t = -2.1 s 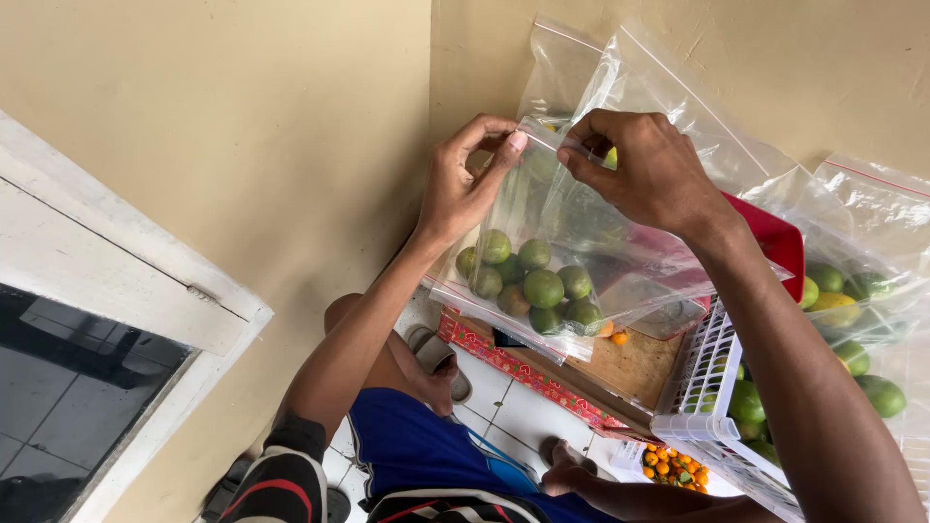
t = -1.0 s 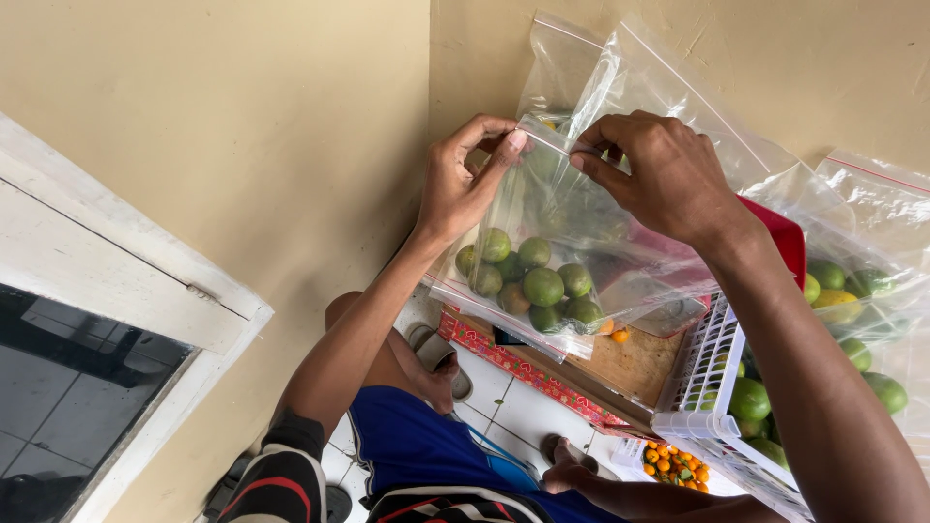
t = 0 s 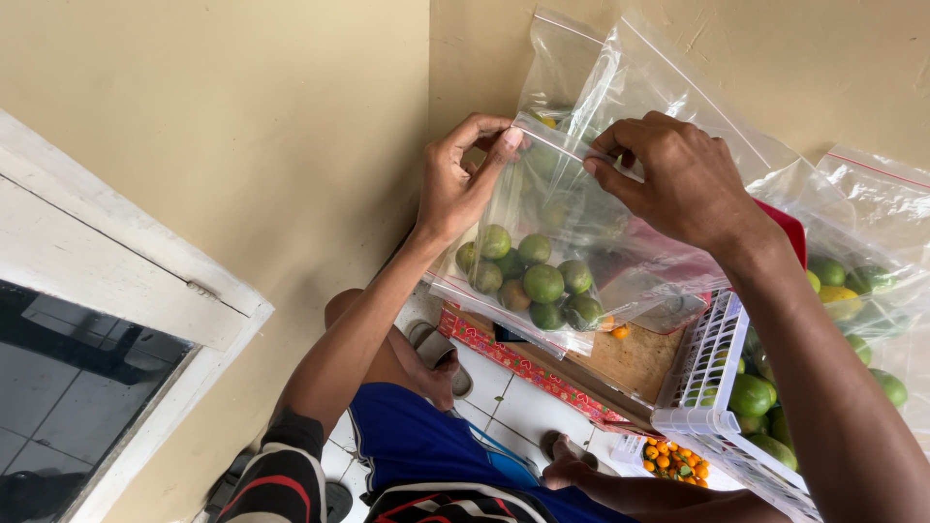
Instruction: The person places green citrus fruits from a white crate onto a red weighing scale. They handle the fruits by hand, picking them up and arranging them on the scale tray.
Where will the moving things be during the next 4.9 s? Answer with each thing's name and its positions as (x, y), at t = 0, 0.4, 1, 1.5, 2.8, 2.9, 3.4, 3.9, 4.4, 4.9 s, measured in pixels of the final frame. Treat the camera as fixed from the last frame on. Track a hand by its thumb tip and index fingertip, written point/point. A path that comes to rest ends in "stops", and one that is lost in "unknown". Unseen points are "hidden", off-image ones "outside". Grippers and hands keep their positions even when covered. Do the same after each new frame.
left hand: (515, 130)/(521, 129) (524, 138)/(528, 141) (507, 131)/(518, 128) (514, 133)/(523, 131) (598, 182)/(593, 165) (596, 184)/(594, 164) (587, 183)/(582, 187) (575, 188)/(574, 197) (572, 191)/(573, 203) (589, 208)/(586, 191)
right hand: (601, 164)/(602, 161) (543, 144)/(557, 142) (572, 156)/(581, 161) (599, 171)/(605, 173) (616, 187)/(632, 185) (618, 187)/(633, 186) (622, 197)/(628, 195) (619, 216)/(632, 217) (641, 223)/(654, 233) (652, 218)/(660, 227)

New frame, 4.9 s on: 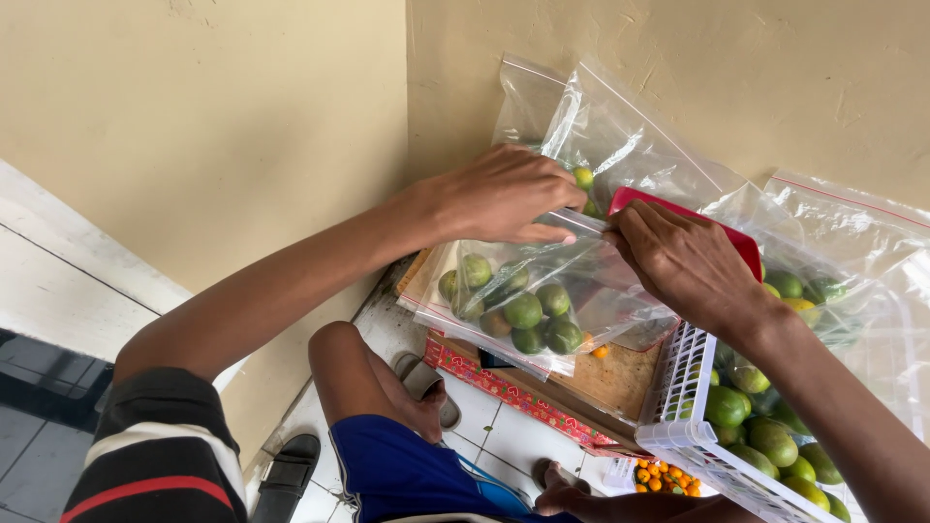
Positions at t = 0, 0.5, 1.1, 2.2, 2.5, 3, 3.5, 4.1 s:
clear zip bag of green citrus: (538, 282) (541, 281) (550, 288) (558, 284) (562, 284) (556, 286) (550, 287) (543, 281)
left hand: (561, 232)/(558, 217) (571, 221)/(551, 218) (602, 228)/(611, 226) (601, 244)/(594, 240) (597, 239)/(601, 234) (622, 247)/(608, 243) (612, 251)/(606, 242) (615, 247)/(612, 237)
right hand: (618, 239)/(626, 247) (618, 252)/(625, 245) (629, 253)/(631, 250) (642, 259)/(643, 258) (646, 257)/(643, 258) (649, 263)/(649, 257) (648, 259)/(645, 258) (641, 258)/(640, 255)

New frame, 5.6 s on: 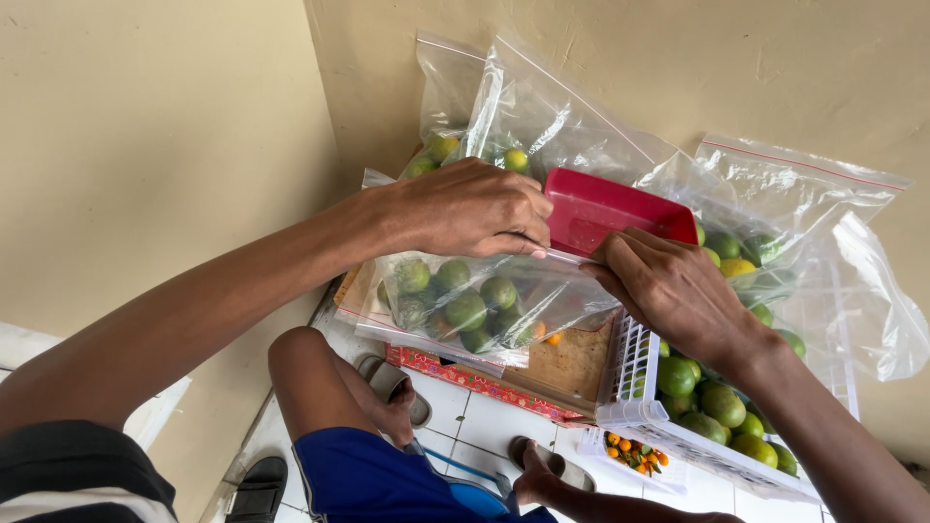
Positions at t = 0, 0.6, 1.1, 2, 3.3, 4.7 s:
left hand: (539, 250)/(531, 255) (533, 250)/(517, 259) (521, 245)/(503, 251) (497, 248)/(509, 239) (418, 213)/(421, 198) (688, 465)/(700, 451)
right hand: (595, 269)/(608, 276) (615, 279)/(625, 283) (631, 280)/(638, 286) (644, 281)/(665, 285) (603, 271)/(583, 240) unknown

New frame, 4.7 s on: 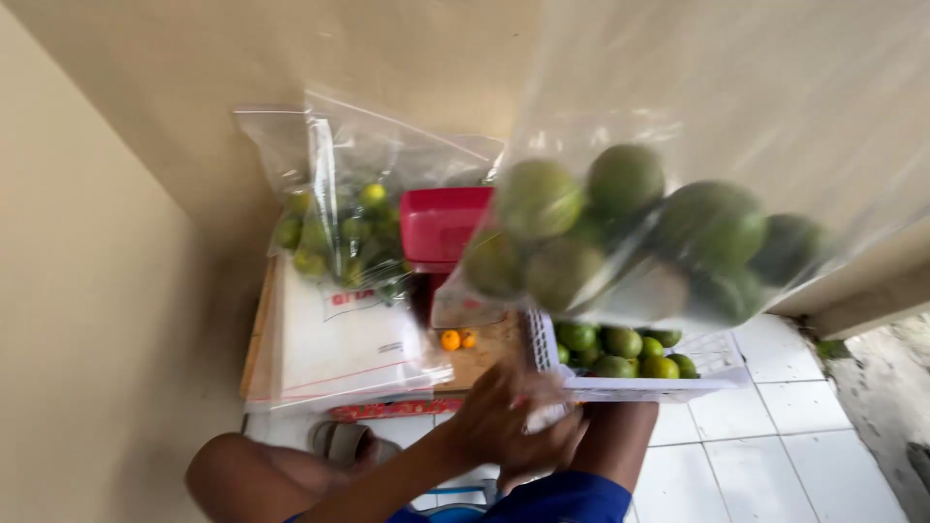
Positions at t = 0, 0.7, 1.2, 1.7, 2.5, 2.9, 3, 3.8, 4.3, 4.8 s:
clear zip bag of green citrus: hidden hidden (679, 150) (643, 167) (634, 163) (605, 167) (605, 168) (571, 184) stops
left hand: (577, 421)/(577, 407) (650, 261)/(644, 271) (642, 262)/(650, 262) (640, 251)/(652, 243) (648, 246)/(637, 228) (642, 255)/(614, 215) (641, 265)/(607, 220) (528, 418)/(540, 401) (506, 409)/(519, 390) (600, 393)/(613, 378)

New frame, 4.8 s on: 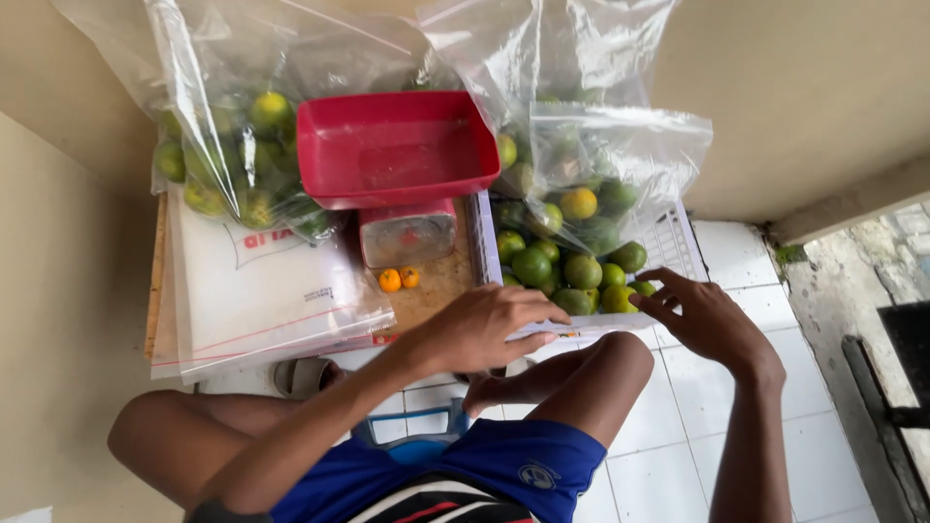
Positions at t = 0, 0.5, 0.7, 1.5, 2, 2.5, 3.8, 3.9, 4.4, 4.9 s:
bright green citrus fruit: (532, 267) (542, 261) (546, 259) (555, 232) (571, 227) (562, 239) (568, 247) (565, 245) (557, 242) (564, 248)
olive-green citrus fruit: (583, 272) (583, 272) (582, 269) (639, 259) (649, 266) (637, 247) (632, 268) (637, 271) (640, 260) (640, 254)
left hand: (549, 338)/(565, 319) (546, 282)/(539, 252) (551, 278)/(539, 254) (539, 211)/(565, 241) (568, 236)/(569, 206) (583, 264)/(572, 209) (571, 272)/(576, 217) (572, 271)/(569, 217) (579, 264)/(560, 215) (551, 228)/(563, 241)
right hand: (633, 302)/(635, 290) (605, 287)/(627, 285) (566, 275)/(604, 278) (672, 244)/(634, 239) (682, 269)/(664, 249) (608, 255)/(661, 231) (677, 262)/(635, 250) (679, 263)/(641, 251) (670, 249)/(639, 250) (680, 248)/(632, 245)

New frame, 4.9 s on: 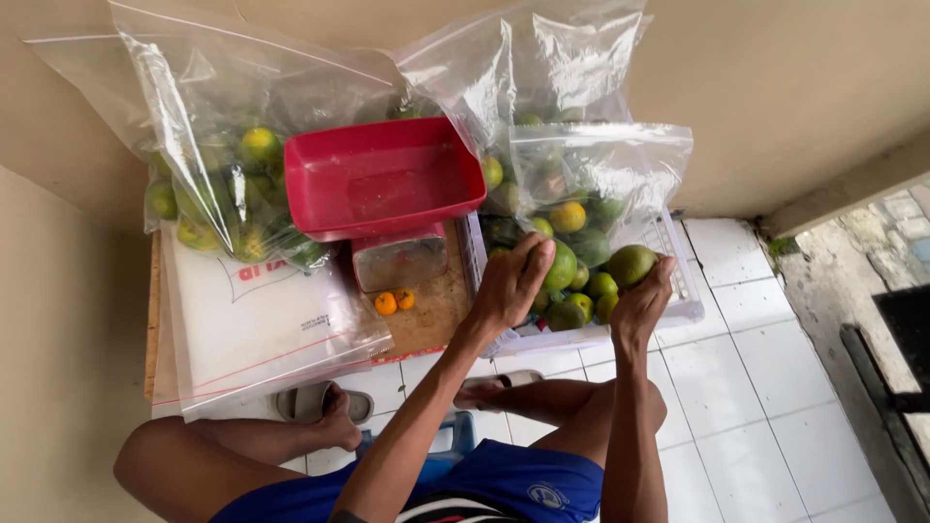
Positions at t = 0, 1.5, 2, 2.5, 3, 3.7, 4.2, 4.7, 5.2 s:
bright green citrus fruit: (557, 266) hidden hidden (517, 294) stops
olive-green citrus fruit: (632, 266) (599, 278) (570, 281) (556, 268) (325, 131) (331, 178) (340, 176) (344, 179) (332, 198)
left hand: (543, 246)/(555, 257) (523, 294)/(540, 266) (579, 304)/(577, 247) (574, 285)/(564, 222) (350, 160)/(318, 103) (329, 204)/(334, 159) (345, 202)/(337, 161) (344, 203)/(340, 162) (513, 285)/(512, 261)
right hand: (670, 259)/(623, 257) (630, 261)/(610, 266) (586, 271)/(600, 252) (614, 284)/(596, 262) (592, 282)/(585, 278) (582, 278)/(579, 270) (578, 279)/(576, 270) (579, 275)/(578, 270) (653, 260)/(649, 252)

